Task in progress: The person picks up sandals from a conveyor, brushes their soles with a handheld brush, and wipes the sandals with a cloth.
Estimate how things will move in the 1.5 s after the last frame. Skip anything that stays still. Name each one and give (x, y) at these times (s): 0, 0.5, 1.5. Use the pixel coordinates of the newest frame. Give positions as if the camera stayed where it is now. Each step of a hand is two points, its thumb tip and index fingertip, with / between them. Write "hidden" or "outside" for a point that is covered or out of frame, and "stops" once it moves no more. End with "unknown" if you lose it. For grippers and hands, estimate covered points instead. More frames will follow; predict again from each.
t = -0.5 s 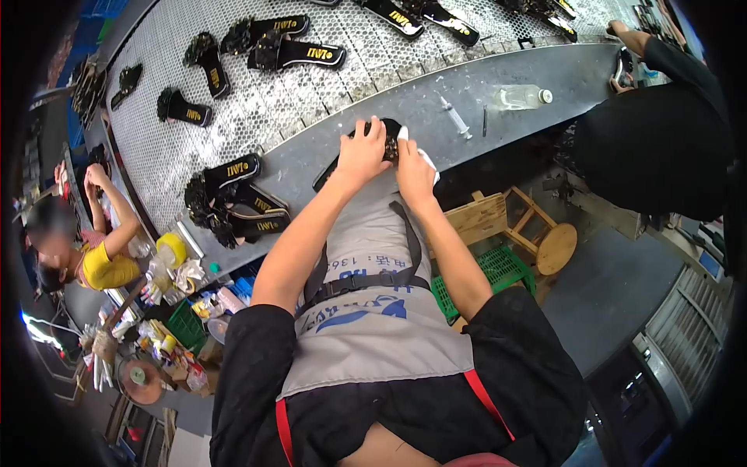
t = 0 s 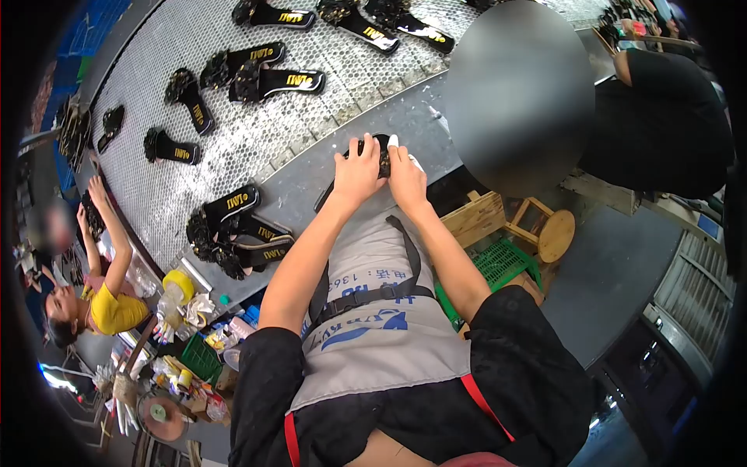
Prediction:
black sandal with ruffled decoration: (363, 161) (373, 167) (385, 158)
white cloth: (410, 159) (389, 159) (404, 155)
right hand: (391, 165)/(393, 150) (384, 182)/(388, 165) (395, 175)/(402, 158)

